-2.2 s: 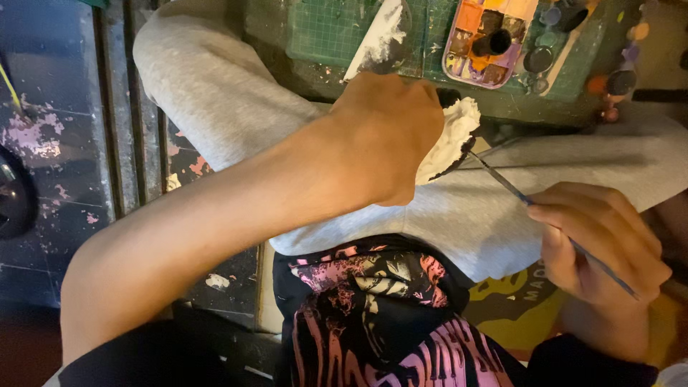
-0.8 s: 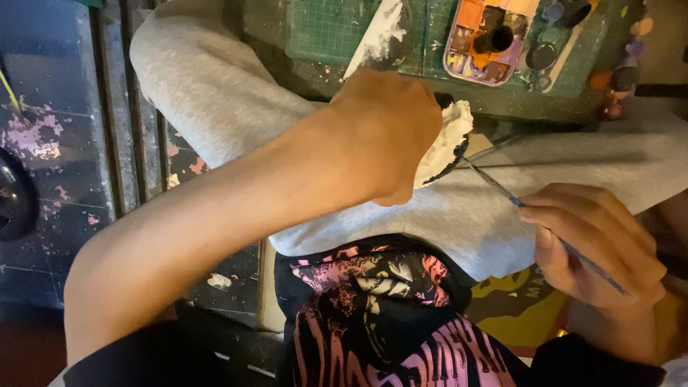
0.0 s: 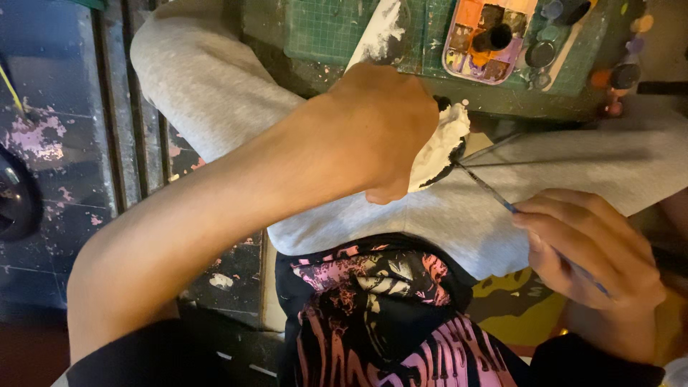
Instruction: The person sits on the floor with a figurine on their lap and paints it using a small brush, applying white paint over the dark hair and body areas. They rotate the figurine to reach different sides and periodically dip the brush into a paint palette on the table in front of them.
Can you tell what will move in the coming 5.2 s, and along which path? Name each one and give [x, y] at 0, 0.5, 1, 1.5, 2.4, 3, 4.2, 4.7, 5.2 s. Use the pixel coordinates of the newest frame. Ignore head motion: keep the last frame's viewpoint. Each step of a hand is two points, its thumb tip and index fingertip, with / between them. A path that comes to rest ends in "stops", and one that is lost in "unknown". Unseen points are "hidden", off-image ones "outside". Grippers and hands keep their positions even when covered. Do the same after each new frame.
white figurine with black hair: [437, 151] [437, 151] [440, 152] [440, 151] [435, 152] [433, 152] [415, 147] [448, 162] [447, 163]
thin blue-handled paintbrush: [527, 221] [525, 224] [540, 224] [555, 220] [551, 221] [543, 221] [526, 237] [572, 251] [576, 252]
left hand: [363, 180]/[376, 151] [362, 180]/[373, 155] [366, 174]/[379, 151] [372, 179]/[380, 151] [366, 177]/[378, 150] [368, 169]/[377, 146] [377, 194]/[361, 131] [434, 220]/[403, 163] [434, 223]/[391, 171]
right hand: [534, 221]/[528, 211] [533, 218]/[526, 210] [537, 214]/[535, 210] [551, 202]/[544, 196] [546, 206]/[539, 202] [539, 203]/[537, 198] [532, 231]/[525, 220] [585, 269]/[578, 246] [573, 236]/[568, 232]

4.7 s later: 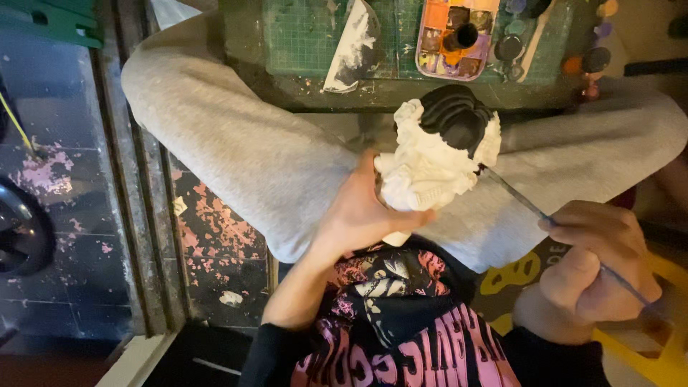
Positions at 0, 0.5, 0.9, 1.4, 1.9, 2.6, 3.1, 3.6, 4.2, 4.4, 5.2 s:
white figurine with black hair: [435, 159] [433, 160] [430, 159] [430, 163] [443, 186] [440, 183] [436, 177] [434, 171] [434, 167] [434, 167] [440, 153]
thin blue-handled paintbrush: [562, 233] [565, 234] [558, 220] [578, 203] [568, 179] [594, 193] [589, 227] [560, 243] [531, 244] [524, 244] [546, 239]
left hand: [427, 216]/[393, 164] [427, 219]/[381, 173] [427, 218]/[380, 168] [423, 221]/[382, 174] [428, 246]/[409, 170] [428, 249]/[398, 184] [423, 241]/[387, 179] [414, 228]/[380, 172] [412, 226]/[380, 174] [413, 228]/[382, 175] [408, 214]/[393, 168]
right hand: [576, 250]/[569, 228] [560, 218]/[556, 215] [553, 203]/[549, 204] [603, 195]/[583, 200] [597, 181]/[575, 178] [604, 189]/[590, 188] [586, 229]/[580, 216] [552, 237]/[550, 221] [528, 243]/[532, 234] [531, 233]/[531, 230] [547, 233]/[546, 223]

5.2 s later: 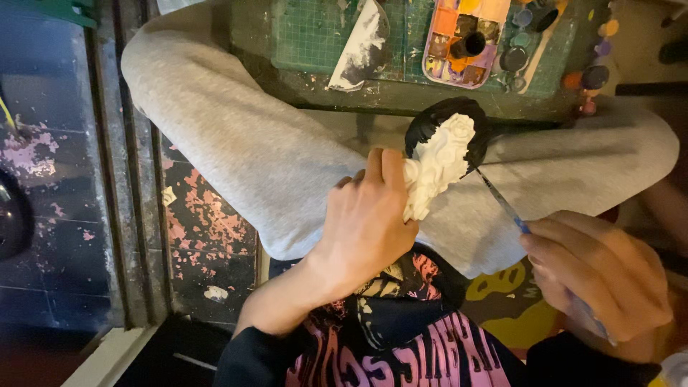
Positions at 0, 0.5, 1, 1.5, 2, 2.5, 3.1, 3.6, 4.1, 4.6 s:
white figurine with black hair: [440, 158] [440, 160] [442, 161] [444, 162] [444, 163] [445, 163] [441, 165] [456, 168] [458, 166] [449, 165]
thin blue-handled paintbrush: [540, 248] [539, 244] [540, 244] [548, 240] [543, 246] [545, 244] [546, 246] [566, 288] [570, 271] [588, 199]
right hand: [540, 243]/[540, 233] [535, 230]/[536, 223] [542, 227]/[539, 221] [548, 226]/[542, 215] [542, 229]/[541, 223] [548, 225]/[542, 222] [552, 234]/[548, 224] [568, 295]/[571, 288] [592, 303]/[584, 271] [663, 209]/[619, 207]

